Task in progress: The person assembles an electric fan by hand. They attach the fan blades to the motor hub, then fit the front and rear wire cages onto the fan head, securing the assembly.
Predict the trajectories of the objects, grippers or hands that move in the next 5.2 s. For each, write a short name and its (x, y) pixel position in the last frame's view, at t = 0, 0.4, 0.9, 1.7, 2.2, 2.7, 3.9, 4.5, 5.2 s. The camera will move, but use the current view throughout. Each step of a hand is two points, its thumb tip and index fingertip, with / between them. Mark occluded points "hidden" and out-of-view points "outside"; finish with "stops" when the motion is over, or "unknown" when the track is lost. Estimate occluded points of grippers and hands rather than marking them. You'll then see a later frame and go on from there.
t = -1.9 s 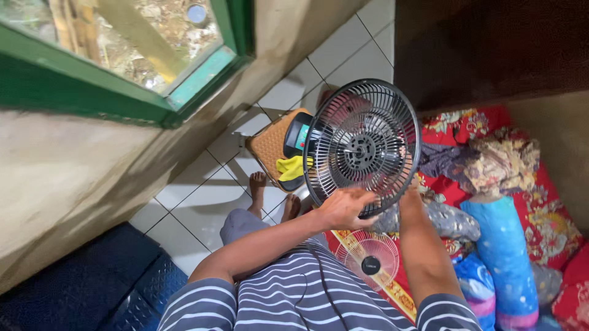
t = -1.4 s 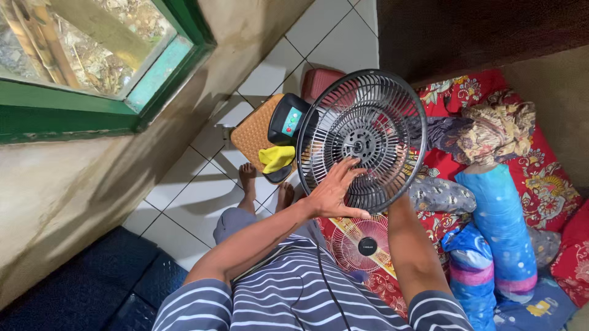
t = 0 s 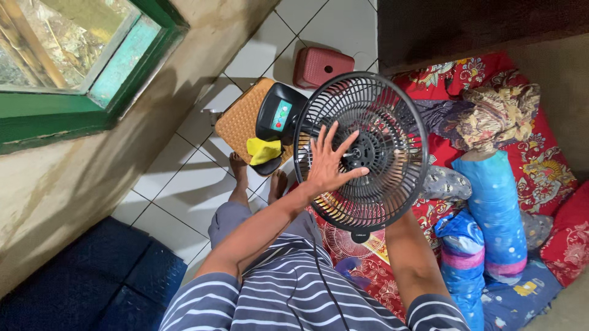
black fan body with motor and base: (357, 152) (356, 153) (350, 146) (317, 121) (322, 119) (335, 121) outside stops
black rear fan cage: (360, 151) (358, 152) (339, 146) (270, 118) (273, 111) (278, 111) (251, 80) stops
blue three-blade fan propeller: (352, 271) (352, 271) (352, 271) (352, 271) (352, 271) (352, 271) (352, 271) (368, 241) (339, 242)
left hand: (366, 175)/(356, 134) (365, 178)/(353, 132) (347, 166)/(334, 125) (277, 124)/(292, 117) (281, 122)/(294, 118) (277, 123)/(287, 120) (346, 205)/(343, 204) (340, 206)/(337, 205) (332, 194)/(329, 193)
right hand: (390, 150)/(384, 138) (388, 153)/(383, 139) (378, 142)/(373, 125) (332, 112)/(343, 91) (341, 114)/(353, 91) (368, 121)/(372, 105) (345, 232)/(344, 228) (340, 219)/(347, 221) (335, 225)/(333, 225)

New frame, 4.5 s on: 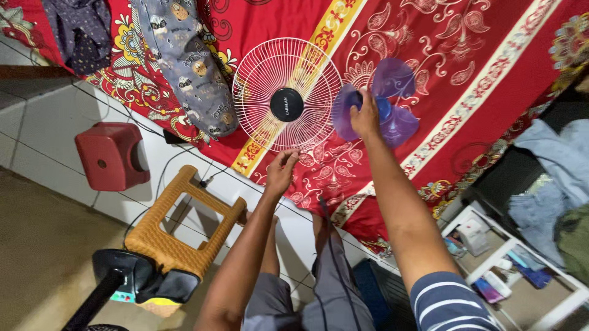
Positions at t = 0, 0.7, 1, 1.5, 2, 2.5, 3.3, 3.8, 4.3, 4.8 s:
black fan body with motor and base: (97, 299) (97, 299) (97, 299) (97, 299) (97, 299) (97, 299) outside (35, 320) (47, 316) hidden
black rear fan cage: (103, 328) (103, 328) (103, 328) (103, 328) (103, 328) (103, 328) (106, 294) (105, 269) (89, 242) hidden
black plastic lock nut: hidden (351, 109) (351, 109) (339, 140) (160, 304) outside outside outside outside outside
blue three-blade fan propeller: (380, 109) (400, 111) (405, 126) (405, 126) (405, 126) hidden hidden hidden hidden hidden
left hand: (296, 155)/(298, 150) (280, 155)/(282, 152) (282, 161)/(284, 157) (267, 183)/(273, 180) (164, 288)/(172, 257) outside outside outside outside outside
right hand: (352, 107)/(361, 88) (369, 105)/(373, 102) (357, 115)/(362, 99) (331, 149)/(342, 125) outside outside outside outside/(20, 311) outside/(9, 298) unknown

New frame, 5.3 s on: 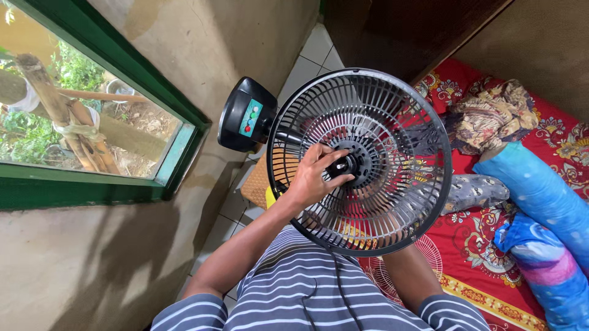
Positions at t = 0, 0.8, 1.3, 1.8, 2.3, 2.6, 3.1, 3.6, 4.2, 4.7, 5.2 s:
black plastic lock nut: (340, 166) (336, 165) (334, 164) (331, 162) (340, 167) (335, 163) (339, 166) (344, 160) (356, 167) (355, 167) (360, 171)
left hand: (351, 179)/(347, 152) (348, 176)/(345, 144) (346, 173)/(336, 152) (346, 166)/(320, 154) (335, 181)/(348, 161) (338, 179)/(329, 152) (343, 178)/(342, 151) (354, 170)/(342, 147) (367, 181)/(355, 152) (360, 182)/(356, 148) (356, 188)/(365, 158)

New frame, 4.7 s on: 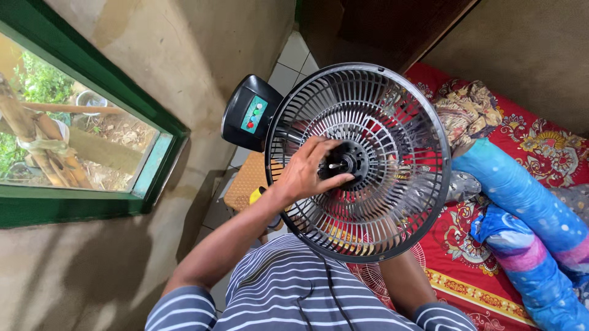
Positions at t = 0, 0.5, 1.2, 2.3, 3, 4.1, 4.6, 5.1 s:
left hand: (345, 179)/(339, 146) (342, 185)/(349, 155) (341, 183)/(348, 158) (347, 182)/(328, 160) (344, 169)/(321, 157) (345, 176)/(327, 150) (338, 183)/(343, 155) (344, 174)/(333, 148)

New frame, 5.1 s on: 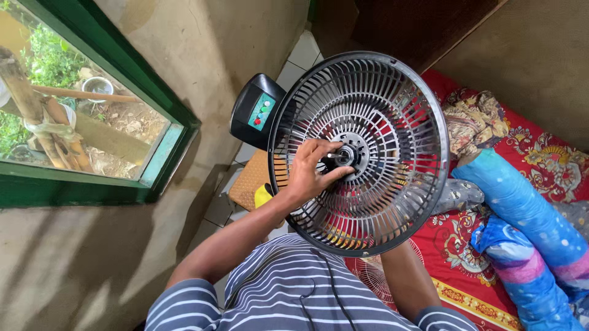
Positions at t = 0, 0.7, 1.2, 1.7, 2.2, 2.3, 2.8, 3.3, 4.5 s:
black fan body with motor and base: hidden hidden (326, 169) (285, 164) (279, 169) (280, 171) (277, 177) (274, 173) (263, 169)
black rear fan cage: hidden hidden (337, 166) (286, 157) (281, 161) (283, 162) (280, 169) (276, 164) (267, 154)
black plastic lock nut: (342, 156) (345, 168) (326, 166) (281, 156) (278, 158) (280, 158) (278, 165) (275, 160) (292, 169)
left hand: (349, 173)/(340, 146) (341, 185)/(356, 154) (267, 161)/(262, 149) (244, 184)/(248, 177) (248, 189)/(250, 183) (250, 190)/(251, 184) (244, 193)/(245, 191) (246, 197)/(248, 193) (300, 238)/(299, 241)

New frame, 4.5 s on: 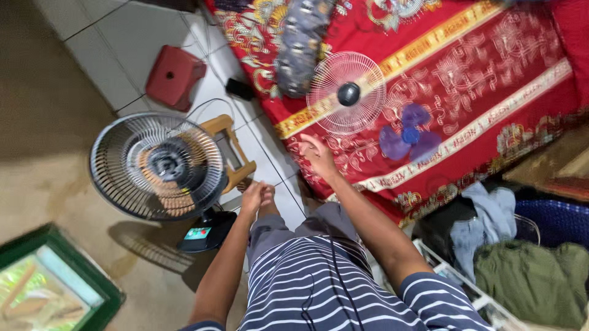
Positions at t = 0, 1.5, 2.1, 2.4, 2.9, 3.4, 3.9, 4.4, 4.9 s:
blue three-blade fan propeller: (410, 136) (340, 127) (155, 170) (141, 173) (147, 170) (151, 166) stops
left hand: (263, 181)/(267, 182) (287, 139)/(282, 135) (142, 193)/(118, 198) (143, 185)/(120, 185) (155, 173)/(129, 169) (158, 168)/(143, 164) stops
right hand: (305, 149)/(303, 136) (357, 158)/(366, 145) (200, 144)/(190, 138) (180, 144)/(171, 139) (177, 142)/(168, 138) (181, 141)/(172, 137) (186, 140)/(178, 134) stops

